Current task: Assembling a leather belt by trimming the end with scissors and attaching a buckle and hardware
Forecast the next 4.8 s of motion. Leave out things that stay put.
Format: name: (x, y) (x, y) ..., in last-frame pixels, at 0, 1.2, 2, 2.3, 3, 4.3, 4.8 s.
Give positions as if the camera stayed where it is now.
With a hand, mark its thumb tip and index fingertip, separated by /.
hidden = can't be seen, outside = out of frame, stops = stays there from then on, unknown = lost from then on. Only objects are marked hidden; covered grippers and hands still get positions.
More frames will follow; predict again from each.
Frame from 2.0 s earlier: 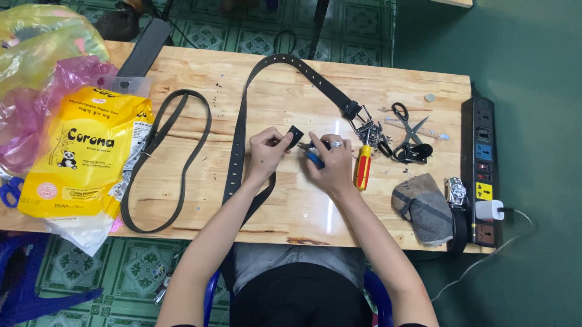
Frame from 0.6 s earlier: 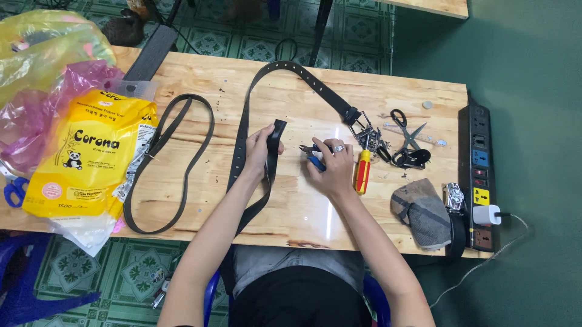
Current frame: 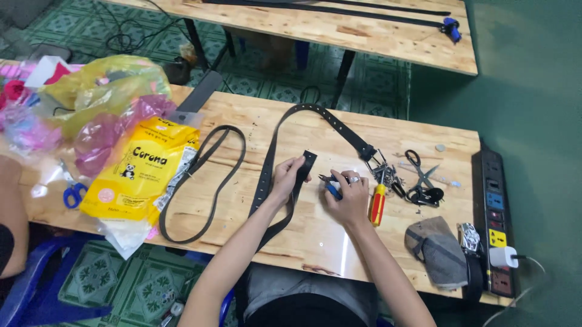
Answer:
blue-handled cutting pliers: (331, 186) (331, 187) (336, 183) (336, 183) (333, 185) (330, 184) (346, 173)
left hand: (305, 156)/(307, 166) (307, 159)/(311, 163) (313, 165)/(313, 174) (316, 167)/(314, 175) (317, 168)/(316, 176) (315, 165)/(316, 173) (319, 170)/(319, 177)
right hand: (329, 190)/(331, 172) (328, 189)/(331, 174) (326, 184)/(337, 169) (326, 183)/(338, 169) (324, 184)/(334, 170) (322, 184)/(330, 174) (329, 170)/(335, 166)

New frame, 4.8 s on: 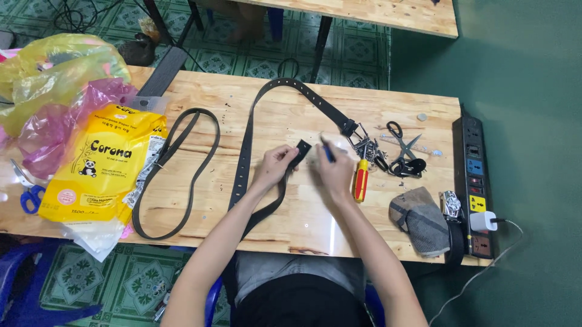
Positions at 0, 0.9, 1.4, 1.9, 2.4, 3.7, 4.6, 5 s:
blue-handled cutting pliers: (327, 151) (317, 158) (316, 160) (317, 160) (313, 165) (312, 163) stops
left hand: (299, 149)/(300, 157) (289, 143)/(292, 136) (295, 150)/(297, 140) (292, 148)/(291, 139) (298, 157)/(295, 149) (294, 151)/(292, 146) (293, 149)/(297, 148) (295, 152)/(297, 152)
right hand: (309, 149)/(315, 144) (307, 157)/(316, 147) (307, 159)/(314, 148) (306, 160)/(315, 147) (301, 164)/(308, 152) stops

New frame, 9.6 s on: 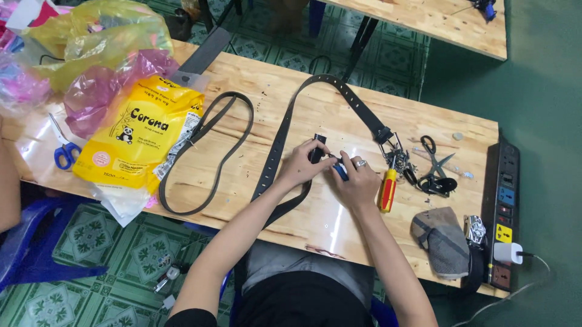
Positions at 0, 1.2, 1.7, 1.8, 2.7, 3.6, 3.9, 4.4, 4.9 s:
left hand: (335, 158)/(328, 150) (324, 151)/(326, 151) (327, 152)/(329, 153) (326, 152)/(329, 152) (327, 152)/(329, 153) (325, 147)/(327, 146) stops
right hand: (331, 164)/(340, 153) (332, 162)/(342, 151) (330, 164)/(339, 153) (331, 164)/(340, 153) (331, 165)/(340, 153) (333, 166)/(343, 152) (332, 167)/(342, 153) (345, 169)/(341, 156) (342, 166)/(327, 167)

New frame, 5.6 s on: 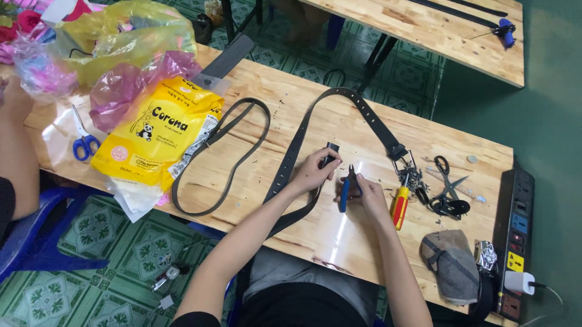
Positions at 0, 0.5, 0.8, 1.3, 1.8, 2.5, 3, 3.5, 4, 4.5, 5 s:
right hand: (356, 174)/(340, 180) (355, 174)/(340, 181) (355, 173)/(342, 179) (352, 174)/(343, 189) (352, 174)/(339, 187) (349, 174)/(338, 188) (351, 174)/(339, 188) (350, 175)/(338, 187) (350, 174)/(340, 188) (350, 173)/(342, 189) (348, 175)/(342, 195)

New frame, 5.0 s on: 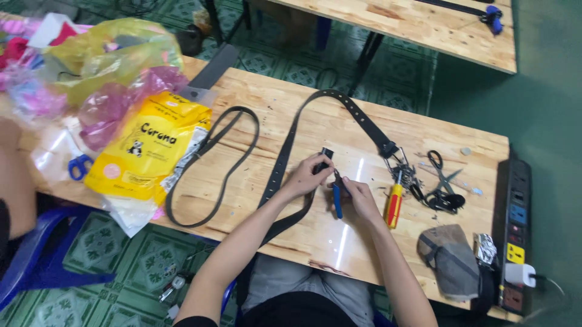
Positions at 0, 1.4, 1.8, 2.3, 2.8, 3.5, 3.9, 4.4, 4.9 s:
right hand: (338, 176)/(333, 197) (333, 176)/(326, 196) (323, 179)/(318, 201) (329, 177)/(322, 197) (326, 188)/(328, 198) (327, 189)/(330, 203) (334, 184)/(334, 198) stops

